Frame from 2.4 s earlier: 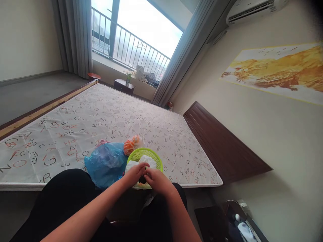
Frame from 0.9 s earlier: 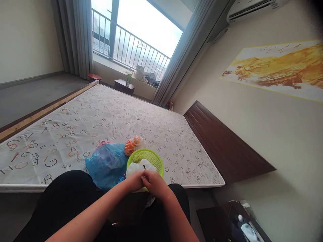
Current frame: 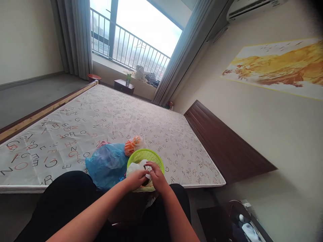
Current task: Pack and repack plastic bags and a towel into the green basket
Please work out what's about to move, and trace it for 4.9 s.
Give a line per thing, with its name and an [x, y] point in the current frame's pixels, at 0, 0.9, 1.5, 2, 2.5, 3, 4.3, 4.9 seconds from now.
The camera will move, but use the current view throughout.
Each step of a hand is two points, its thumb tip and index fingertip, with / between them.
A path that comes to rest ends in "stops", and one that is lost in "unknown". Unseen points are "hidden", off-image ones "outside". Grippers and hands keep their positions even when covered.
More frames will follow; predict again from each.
left hand: [147, 177]/[150, 179] [147, 174]/[150, 175] [150, 177]/[150, 177] [152, 180]/[152, 182] [151, 181]/[152, 185] [153, 174]/[153, 176] [150, 168]/[145, 169] [148, 165]/[144, 166]
right hand: [151, 172]/[145, 166] [145, 173]/[143, 169] [149, 171]/[149, 172] [151, 171]/[146, 168] [150, 171]/[148, 173] [157, 165]/[157, 168] [150, 170]/[148, 171] [151, 171]/[149, 171]

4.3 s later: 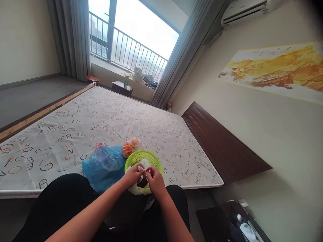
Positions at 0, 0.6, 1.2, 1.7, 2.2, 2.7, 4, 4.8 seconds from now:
left hand: [147, 169]/[143, 171] [146, 167]/[142, 168] [147, 171]/[143, 172] [146, 169]/[142, 171] [147, 171]/[143, 172] [148, 171]/[144, 172] [144, 181]/[143, 181] [142, 184]/[141, 184]
right hand: [148, 172]/[146, 172] [149, 172]/[147, 173] [145, 174]/[145, 177] [144, 175]/[143, 178] [146, 179]/[145, 181] [145, 177]/[145, 177] [142, 185]/[140, 179] [140, 189]/[139, 181]

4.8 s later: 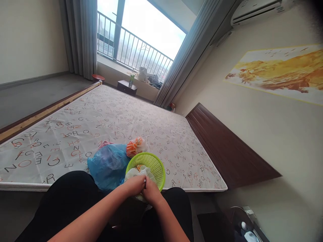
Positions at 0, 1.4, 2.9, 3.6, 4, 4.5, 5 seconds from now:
white translucent plastic bag of scraps: [139, 178] [139, 178] [143, 179] [144, 179] [143, 180] [144, 185] [145, 186]
left hand: [146, 184]/[145, 184] [145, 183]/[145, 183] [149, 169]/[147, 171] [150, 172]/[148, 174] [151, 176]/[151, 179] [151, 176]/[150, 178] [150, 176]/[148, 178]
right hand: [144, 189]/[142, 181] [144, 189]/[142, 181] [152, 173]/[151, 173] [148, 175]/[150, 172] [151, 179]/[148, 173] [150, 178]/[148, 177] [145, 180]/[149, 179]

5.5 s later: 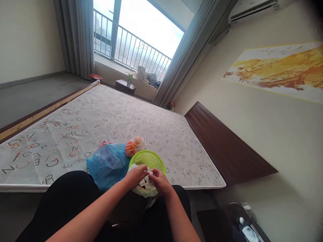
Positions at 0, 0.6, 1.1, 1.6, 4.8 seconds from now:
white translucent plastic bag of scraps: [146, 184] [149, 180] [149, 173] [147, 174] [88, 129]
left hand: [148, 172]/[146, 174] [146, 170]/[145, 171] [139, 164]/[136, 166] [143, 166]/[140, 168] unknown
right hand: [149, 175]/[151, 174] [162, 165]/[162, 171] [167, 162]/[169, 170] [149, 182]/[153, 165] [110, 142]/[110, 140]

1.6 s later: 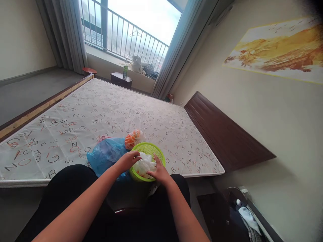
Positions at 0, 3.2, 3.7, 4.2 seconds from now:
white translucent plastic bag of scraps: [145, 165] [83, 124] stops
pink towel: [103, 139] [105, 140] [106, 133] [146, 106]
right hand: [148, 173]/[152, 156] [108, 136]/[108, 135] [111, 126]/[112, 127] [159, 105]/[161, 98]

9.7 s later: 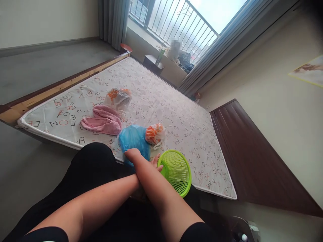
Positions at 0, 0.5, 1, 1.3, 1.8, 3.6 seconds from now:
green plastic basket: hidden [168, 169] [175, 172] stops
blue plastic drawstring bag: [134, 141] [149, 136] [168, 150] [173, 155] [189, 172] [182, 173]
right hand: [128, 156]/[125, 156] [176, 142]/[177, 135] [185, 187]/[182, 179] [191, 185]/[185, 179] [195, 175]/[195, 163] [199, 181]/[198, 177]

